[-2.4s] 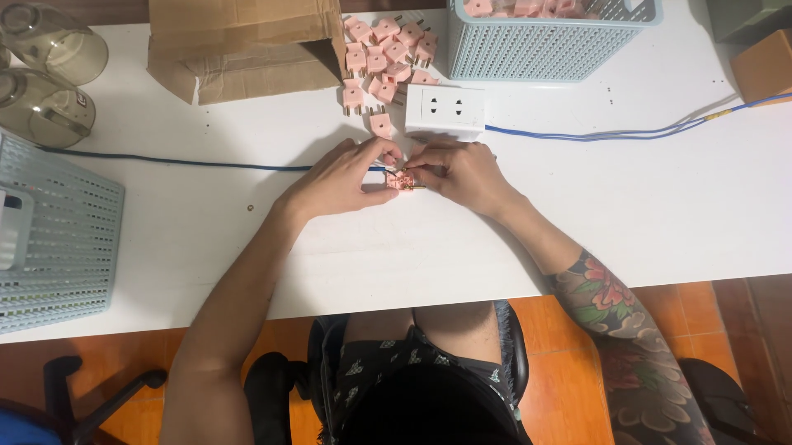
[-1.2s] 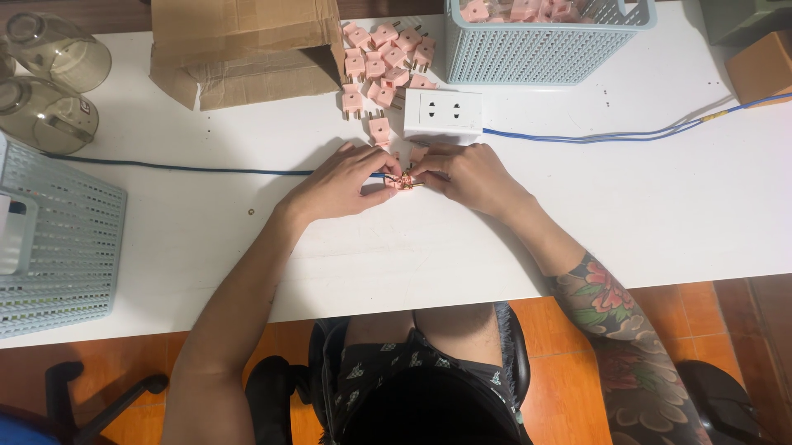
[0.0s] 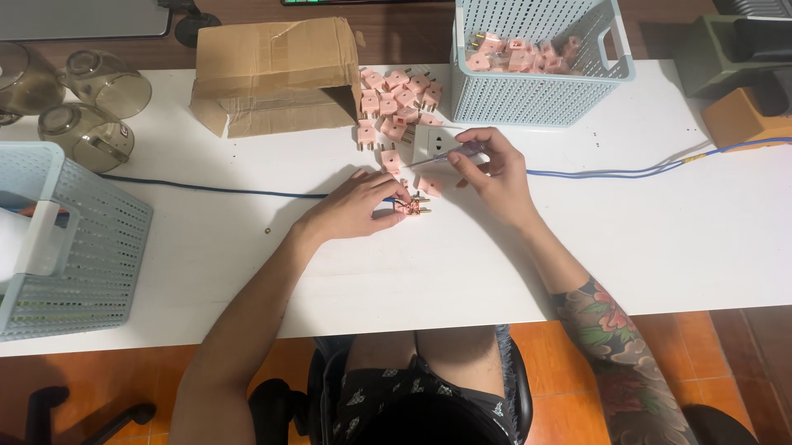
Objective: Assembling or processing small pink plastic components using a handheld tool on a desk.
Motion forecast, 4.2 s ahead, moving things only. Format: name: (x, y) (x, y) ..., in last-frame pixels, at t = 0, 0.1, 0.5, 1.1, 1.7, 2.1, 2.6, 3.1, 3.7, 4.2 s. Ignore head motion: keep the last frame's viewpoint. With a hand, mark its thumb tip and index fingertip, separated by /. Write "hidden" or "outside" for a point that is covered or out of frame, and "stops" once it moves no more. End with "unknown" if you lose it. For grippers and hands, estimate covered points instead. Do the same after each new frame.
small clear-handled screwdriver: (450, 153) (460, 151) (447, 160) (437, 173) (431, 176) (427, 182) (422, 185) (426, 182) (426, 186) (424, 189)
right hand: (451, 160)/(457, 140) (457, 150)/(462, 137) (463, 154)/(453, 134) (451, 169)/(437, 145) (436, 176)/(434, 151) (430, 180)/(421, 158) (424, 177)/(407, 162) (431, 176)/(420, 155) (426, 181)/(418, 160) (431, 177)/(419, 158)

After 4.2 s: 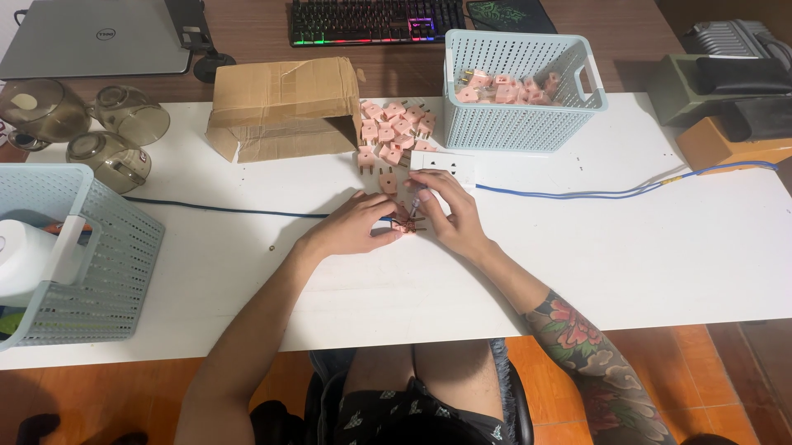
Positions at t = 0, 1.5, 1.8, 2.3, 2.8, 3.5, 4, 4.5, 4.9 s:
small clear-handled screwdriver: (416, 204) (420, 187) (414, 194) (423, 177) (418, 190) (415, 196) (434, 175) (424, 190) (422, 188)
dark blue cable: (254, 211) (239, 200) (243, 202) (243, 201) (242, 202) (248, 204) stops
right hand: (422, 193)/(411, 176) (417, 195)/(411, 171) (415, 198)/(406, 181) (427, 171)/(432, 149) (425, 186)/(422, 169) (420, 194)/(418, 174) (438, 180)/(450, 159) (445, 203)/(438, 195) (447, 205)/(441, 202)

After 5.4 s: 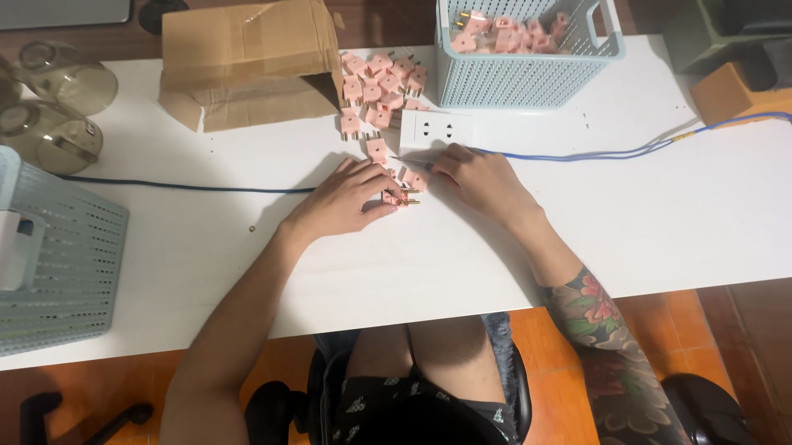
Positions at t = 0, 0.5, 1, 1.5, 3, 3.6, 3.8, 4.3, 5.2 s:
brass plug pin: (411, 192) (408, 193) (405, 194) (406, 190) (405, 176) (403, 175) (404, 177) (408, 176) (411, 178)
left hand: (395, 211)/(396, 196) (400, 210)/(398, 200) (400, 210)/(394, 201) (407, 205)/(398, 194) (398, 182)/(397, 179) (395, 179)/(398, 183) (397, 181)/(401, 186) (403, 183)/(407, 181) (402, 182)/(406, 174)
right hand: (444, 176)/(438, 172) (415, 209)/(416, 197) (412, 205)/(414, 200) (414, 194)/(415, 189) (407, 185)/(405, 180) (409, 183)/(405, 174) (408, 185)/(406, 175) (410, 181)/(411, 172) (410, 186)/(409, 179)

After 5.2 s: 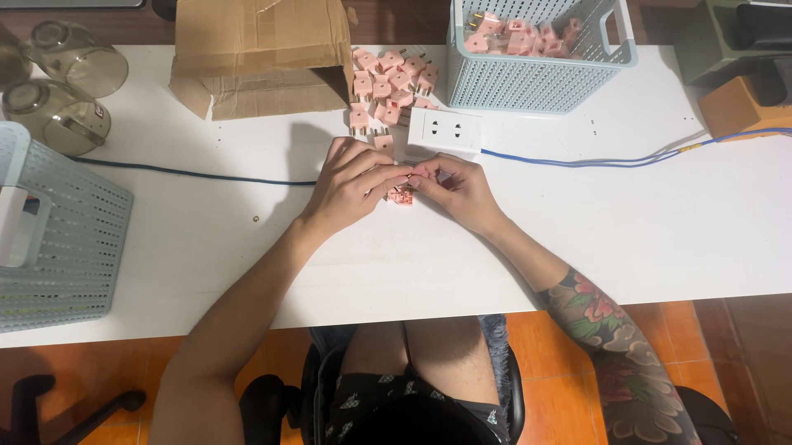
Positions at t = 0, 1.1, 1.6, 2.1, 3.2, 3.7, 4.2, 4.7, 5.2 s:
left hand: (405, 176)/(409, 168) (401, 179)/(396, 173) (403, 184)/(393, 178) stops
right hand: (412, 181)/(412, 174) (407, 185)/(417, 177) (408, 188)/(415, 178) (407, 190)/(415, 180) stops

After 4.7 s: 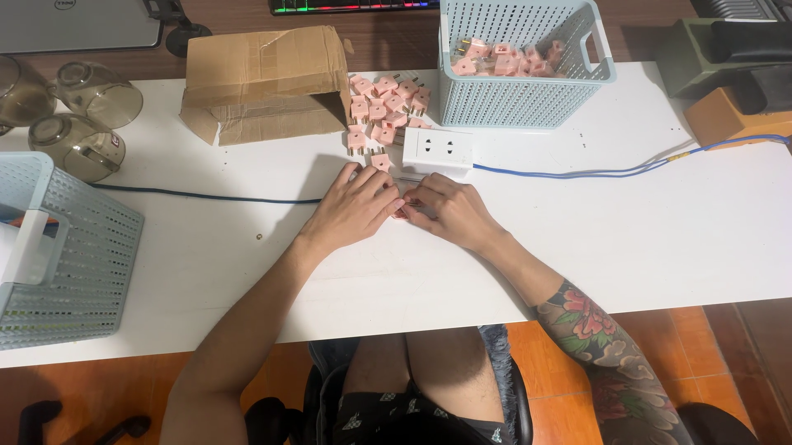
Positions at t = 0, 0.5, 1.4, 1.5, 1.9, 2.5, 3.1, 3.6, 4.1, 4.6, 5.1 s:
left hand: (399, 203)/(393, 198) (401, 201)/(393, 196) (393, 187)/(393, 189) (393, 185)/(399, 188) (401, 196)/(398, 188) (398, 196)/(403, 192) (394, 191)/(397, 191) (398, 208)/(393, 188) (391, 214)/(389, 203) stops
right hand: (402, 211)/(412, 199) (402, 211)/(412, 198) (408, 196)/(410, 189) (409, 193)/(409, 187) (411, 198)/(404, 199) (409, 200)/(404, 195) (399, 205)/(396, 197) (413, 195)/(413, 187) (410, 208)/(410, 201) stops

